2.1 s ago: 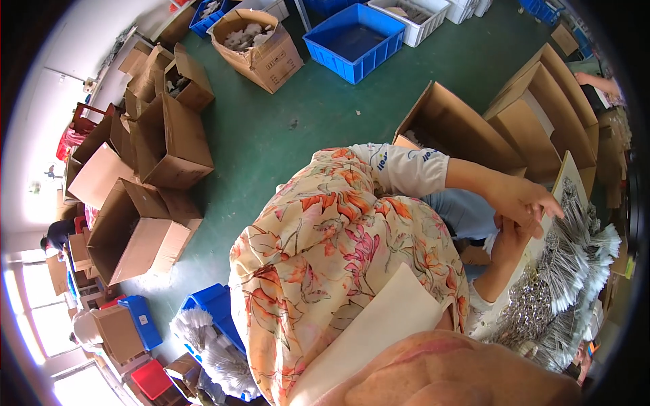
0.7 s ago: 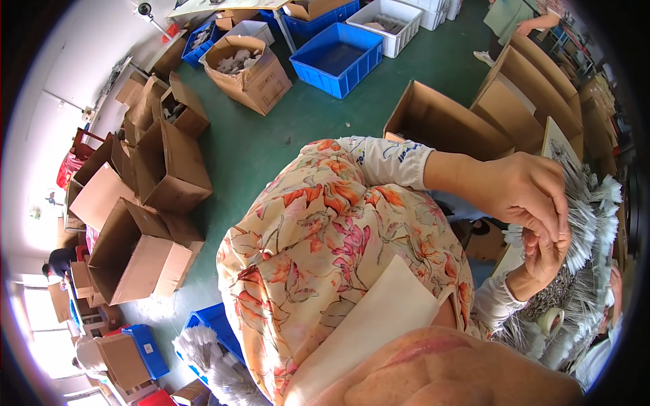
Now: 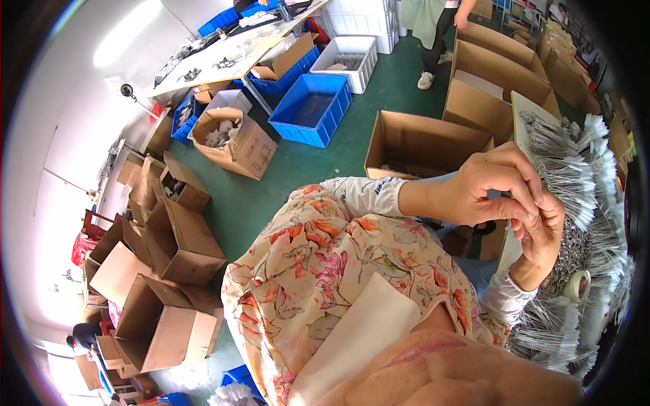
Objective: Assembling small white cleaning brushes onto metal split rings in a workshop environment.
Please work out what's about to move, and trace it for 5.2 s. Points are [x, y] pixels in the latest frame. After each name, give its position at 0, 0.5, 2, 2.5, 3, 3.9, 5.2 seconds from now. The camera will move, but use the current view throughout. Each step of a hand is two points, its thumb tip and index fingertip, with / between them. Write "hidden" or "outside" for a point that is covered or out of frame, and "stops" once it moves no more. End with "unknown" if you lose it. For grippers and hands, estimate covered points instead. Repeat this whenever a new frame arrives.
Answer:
bunch of white wire brushes: hidden hidden [502, 341] [481, 360] [539, 283] [537, 317] [557, 243]
metal split ring: hidden hidden hidden hidden [537, 275] [536, 269] [557, 240]
left hand: [522, 223]/[529, 214] [520, 219]/[526, 211] [533, 225]/[534, 227] [533, 251]/[538, 252] [546, 276]/[548, 278] [529, 260]/[532, 265] [551, 235]/[565, 237]
right hand: [526, 214]/[521, 197] [526, 213]/[516, 198] [496, 277]/[498, 274] [497, 312]/[498, 312] [539, 287]/[538, 284] [524, 268]/[528, 261] [559, 248]/[555, 244]

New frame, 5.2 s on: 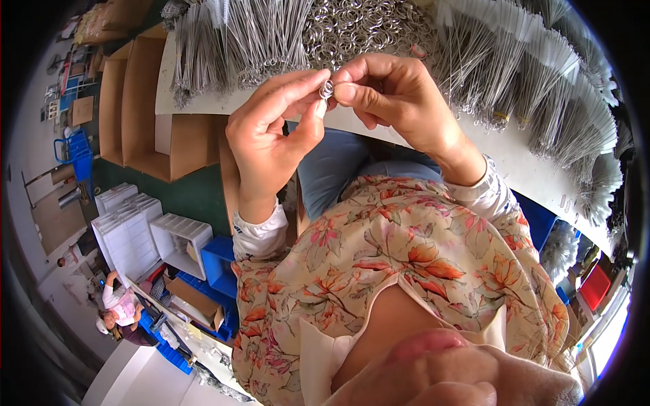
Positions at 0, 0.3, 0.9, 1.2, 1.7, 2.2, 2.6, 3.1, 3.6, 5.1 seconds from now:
bunch of white wire brushes: [330, 91] [335, 113] [353, 131] [450, 127] [438, 131] [418, 116] [416, 112] [419, 115] [408, 126] [428, 133]
metal split ring: [324, 91] [330, 111] [329, 118] [334, 121] [340, 132] hidden hidden hidden [326, 134] [358, 113]
left hand: [317, 105]/[317, 72] [322, 118]/[326, 88] [324, 128]/[325, 95] [328, 125]/[328, 100] [322, 144]/[315, 117] [74, 273]/[65, 246] [319, 152]/[326, 150] [327, 143]/[335, 149] [304, 155]/[315, 160] [186, 54]/[190, 49]
right hand: [339, 92]/[332, 91] [344, 111]/[338, 108] [348, 115]/[341, 113] [352, 117]/[344, 112] [353, 132]/[353, 132] [343, 127]/[338, 126] [340, 127]/[337, 123] [340, 131]/[339, 129] [347, 140]/[342, 138] [452, 40]/[462, 34]

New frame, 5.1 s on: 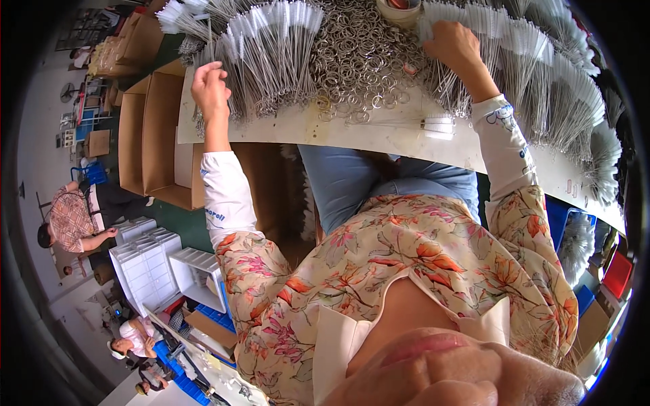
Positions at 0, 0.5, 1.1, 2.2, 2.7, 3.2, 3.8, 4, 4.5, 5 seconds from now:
bunch of white wire brushes: [418, 125] [418, 125] [418, 125] [418, 125] [418, 125] [418, 125] [418, 125] [418, 125] [456, 134] [460, 133]
metal split ring: [360, 118] [360, 118] [360, 118] [360, 118] [360, 118] [360, 118] [360, 118] [360, 118] [341, 122] [355, 103]
bunch of white bristle brushes: hidden hidden hidden hidden [396, 140] [386, 142] [550, 168] [534, 179] [489, 157] [412, 130]
left hand: [216, 66]/[219, 63] [260, 49]/[251, 49] [212, 26]/[210, 22] [352, 49]/[367, 42] [425, 91]/[421, 80] [422, 196]/[395, 58] [378, 133]/[369, 122] [350, 122]/[343, 121] [337, 114]/[344, 105] [357, 110]/[361, 86]
right hand: [430, 41]/[438, 36] [456, 25]/[462, 32] [556, 85]/[558, 85] unknown

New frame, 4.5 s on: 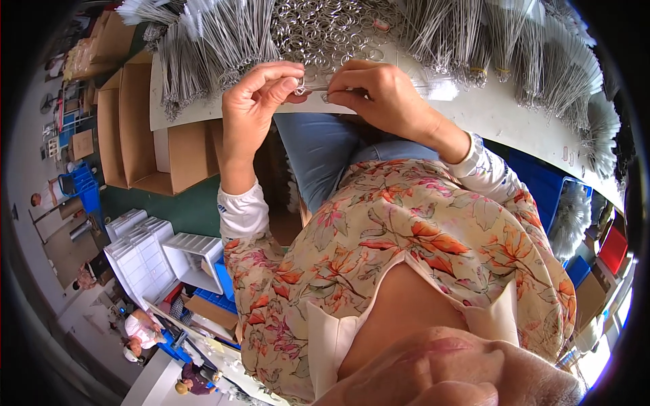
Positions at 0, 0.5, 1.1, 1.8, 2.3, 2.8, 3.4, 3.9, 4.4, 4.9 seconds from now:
bunch of white wire brushes: [431, 90] [434, 88] [397, 59] [335, 43] [336, 69] [237, 111] [256, 155] hidden hidden hidden
metal split ring: [301, 87] [311, 66] [321, 15] [323, 10] [301, 30] [201, 81] hidden hidden hidden hidden
bunch of white bristle brushes: [469, 114] [377, 88] [355, 36] [334, 45] [336, 69] [240, 107] [258, 155] hidden hidden hidden
left hand: [292, 80]/[299, 69] [310, 73]/[311, 47] [314, 26]/outside outside [273, 22]/[287, 17] [173, 85]/[190, 77] [285, 128]/[286, 126] [227, 145]/[226, 143] outside outside
right hand: [336, 97]/[335, 94] [351, 92]/[344, 86] [349, 12]/[332, 19] [348, 18]/[336, 14] [320, 33]/[308, 30] [283, 82]/[279, 72] [357, 102]/[357, 99] [349, 107]/[347, 104] outside outside

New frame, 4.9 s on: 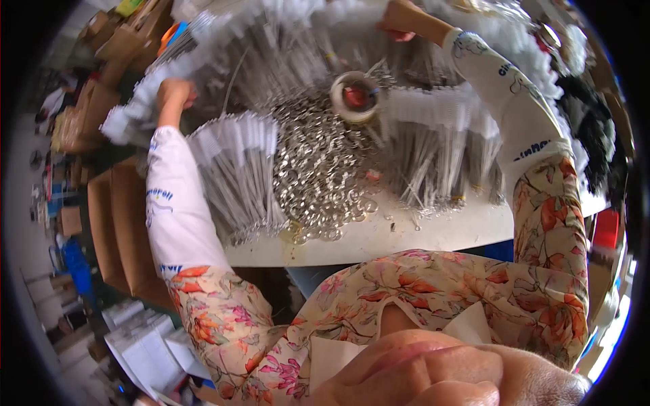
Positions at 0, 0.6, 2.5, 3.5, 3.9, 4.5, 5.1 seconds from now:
bunch of white wire brushes: hidden [216, 60] [242, 208] [319, 209] [341, 194] [343, 266] [350, 280]
left hand: [170, 100]/[171, 106] [220, 78]/[218, 76] [276, 218]/[279, 205] [310, 239]/[319, 228] [297, 213]/[308, 211] [344, 239]/[347, 239] [346, 296]/[344, 261]
right hand: [372, 35]/[382, 40] outside [499, 46]/[487, 45] [322, 214]/[325, 219] [335, 193]/[322, 200] [354, 205]/[342, 214] [352, 289]/[353, 288]

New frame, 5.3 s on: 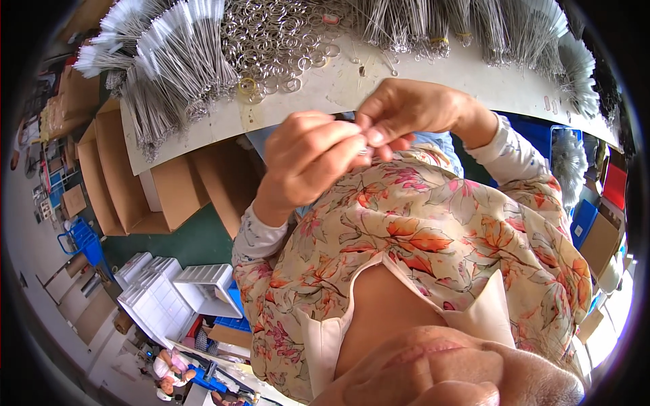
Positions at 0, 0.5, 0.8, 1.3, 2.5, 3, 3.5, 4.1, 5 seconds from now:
bunch of white wire brushes: [366, 148] [481, 101] [324, 48] [317, 80] [399, 71] [312, 71] [303, 83] [316, 90] [403, 76]
metal split ring: hidden [320, 57] [309, 37] [298, 79] [309, 87] [297, 83] [299, 77] [302, 75] hidden
left hand: [368, 155]/[362, 138] [326, 43]/[321, 37] [297, 34]/[300, 31] [290, 62]/[301, 49] [303, 88]/[307, 67] [296, 94]/[279, 60] [288, 84]/[285, 52] [295, 83]/[291, 53] [150, 101]/[143, 108]
right hand: [366, 139]/[367, 149] [421, 70]/[417, 66] [337, 43]/[330, 40] [326, 85]/[323, 84] [336, 118]/[326, 109] [328, 66]/[316, 75] [316, 79]/[313, 82] [318, 73]/[311, 72] [337, 89]/[333, 83]

